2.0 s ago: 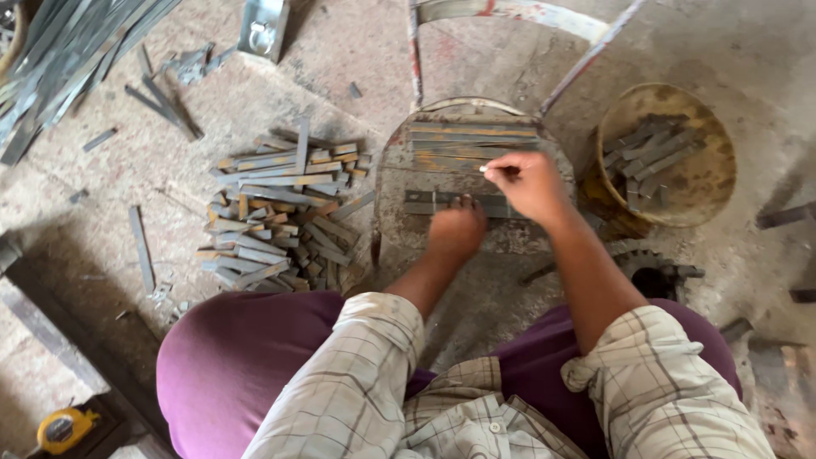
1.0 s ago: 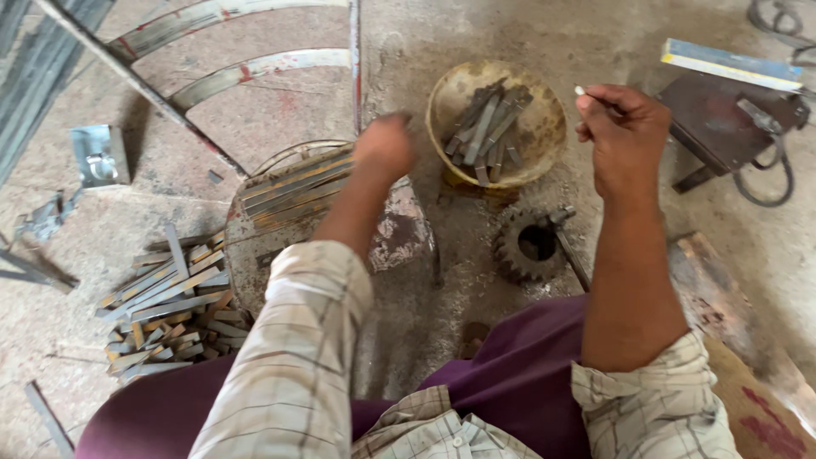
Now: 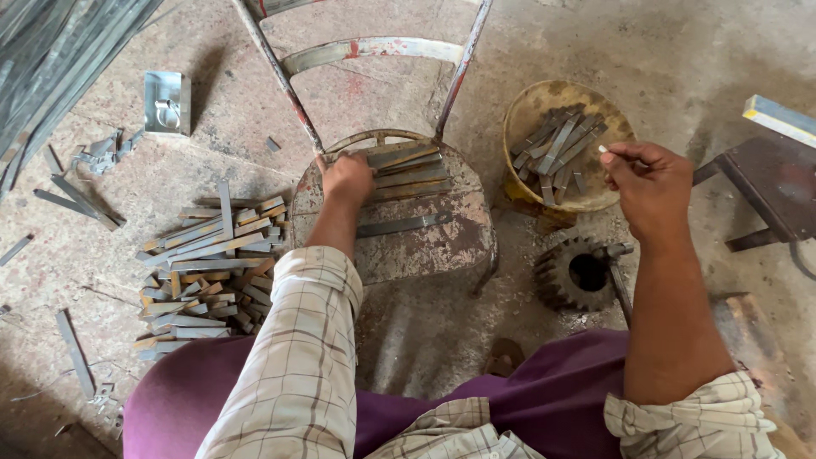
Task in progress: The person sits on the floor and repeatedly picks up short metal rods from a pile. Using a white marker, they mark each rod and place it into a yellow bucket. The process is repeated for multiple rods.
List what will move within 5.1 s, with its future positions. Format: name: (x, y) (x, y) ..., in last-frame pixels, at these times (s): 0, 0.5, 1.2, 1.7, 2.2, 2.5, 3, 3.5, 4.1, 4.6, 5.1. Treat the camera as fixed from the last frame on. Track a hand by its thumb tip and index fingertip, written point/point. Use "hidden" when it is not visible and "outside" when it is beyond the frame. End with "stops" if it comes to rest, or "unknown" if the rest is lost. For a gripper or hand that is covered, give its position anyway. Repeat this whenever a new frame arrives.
small white chalk marker: (602, 149) (571, 129) (472, 194) (451, 208) (439, 215) (439, 217) (415, 213) (390, 210) (370, 215) (390, 195) (597, 100)
short flat rusty metal strip: (384, 152) (398, 225) (399, 224) (396, 227) (395, 230) (397, 230) (405, 231) (399, 227) (404, 214) (410, 220) (480, 215)
left hand: (366, 167)/(359, 162) (390, 237)/(396, 222) (409, 230)/(408, 215) (402, 234)/(407, 215) (406, 234)/(411, 218) (407, 235)/(412, 217) (408, 240)/(414, 220) (446, 252)/(416, 217) (444, 243)/(428, 224) (431, 230)/(418, 210) (454, 230)/(448, 221)
right hand: (607, 156)/(611, 149) (576, 135)/(577, 128) (475, 198)/(476, 194) (456, 210)/(458, 205) (443, 216)/(442, 212) (443, 217)/(442, 214) (472, 269)/(474, 265) (398, 209)/(394, 206) (375, 216)/(374, 215) (394, 195)/(391, 189) (601, 109)/(604, 101)

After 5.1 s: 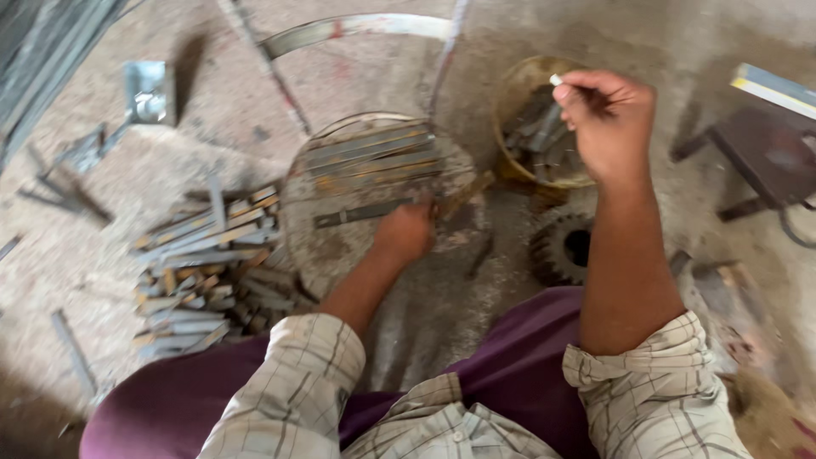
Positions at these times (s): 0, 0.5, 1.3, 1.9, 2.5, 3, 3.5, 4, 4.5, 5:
small white chalk marker: (556, 80) (652, 93) (575, 111) (541, 138) (529, 133) (491, 156) (450, 197) (420, 204) stops
short flat rusty metal strip: (456, 200) (555, 125) (547, 117) stops
short flat grey metal strip: hidden hidden (361, 144) (374, 147) (389, 214) (389, 211) (382, 215) stops
left hand: (433, 217)/(427, 208) (546, 124)/(530, 108) (353, 165)/(349, 150) (347, 144)/(347, 157) (379, 229)/(377, 204) (393, 221)/(394, 199) (393, 221)/(396, 208) (397, 225)/(397, 210) (399, 224)/(398, 209) (409, 225)/(395, 200)
right hand: (561, 89)/(562, 82) (656, 102)/(661, 93) (579, 118)/(581, 110) (545, 147)/(548, 139) (533, 141)/(534, 132) (500, 165)/(498, 156) (455, 201)/(457, 194) (426, 208)/(424, 203) (429, 213)/(426, 211) (422, 206)/(423, 202)

